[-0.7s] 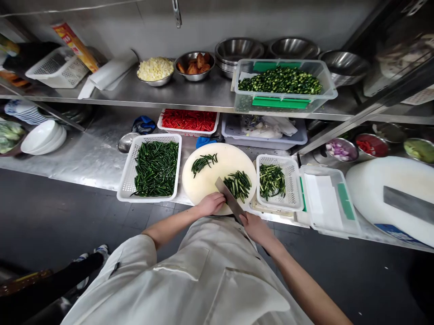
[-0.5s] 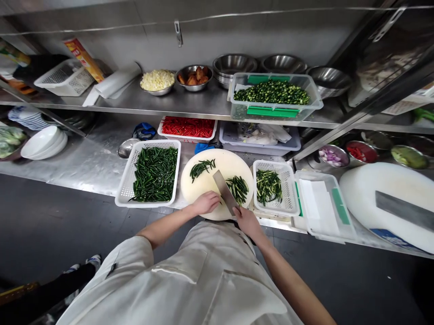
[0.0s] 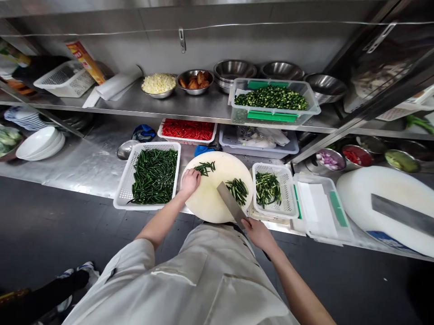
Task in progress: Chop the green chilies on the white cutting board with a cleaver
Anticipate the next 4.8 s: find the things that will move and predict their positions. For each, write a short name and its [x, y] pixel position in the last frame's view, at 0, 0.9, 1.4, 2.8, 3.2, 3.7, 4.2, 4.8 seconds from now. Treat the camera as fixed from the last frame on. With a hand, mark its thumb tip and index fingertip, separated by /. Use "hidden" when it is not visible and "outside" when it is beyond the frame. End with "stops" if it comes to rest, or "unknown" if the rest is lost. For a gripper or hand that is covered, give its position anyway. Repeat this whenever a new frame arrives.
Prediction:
steel cleaver: [233, 205] [230, 201] [231, 207] [226, 199] [229, 212] [233, 209] [226, 212] [225, 212]
green chili: hidden [211, 189] [222, 202] hidden hidden hidden hidden hidden
green chili: hidden hidden hidden [208, 177] [208, 180] [223, 204] hidden hidden
left hand: [200, 176]/[201, 176] [209, 189]/[212, 187] [221, 204]/[224, 204] [221, 203]/[223, 203] [205, 180]/[208, 179] [221, 204]/[224, 204] [212, 171]/[217, 165] [213, 209]/[216, 207]
right hand: [243, 220]/[244, 227] [240, 217]/[240, 221] [240, 222]/[240, 226] [235, 214]/[236, 218] [242, 228]/[243, 234] [241, 222]/[240, 226] [241, 229]/[242, 235] [235, 229]/[235, 236]

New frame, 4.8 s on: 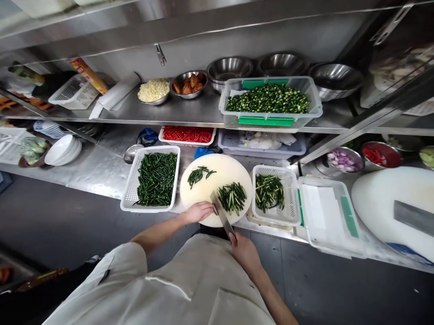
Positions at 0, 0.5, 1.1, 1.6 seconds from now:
left hand: [210, 212]/[214, 210] [214, 213]/[219, 213] [207, 181]/[210, 182] [214, 212]/[217, 212]
right hand: [232, 233]/[232, 239] [226, 225]/[226, 229] [227, 234]/[226, 244] [231, 237]/[232, 242]

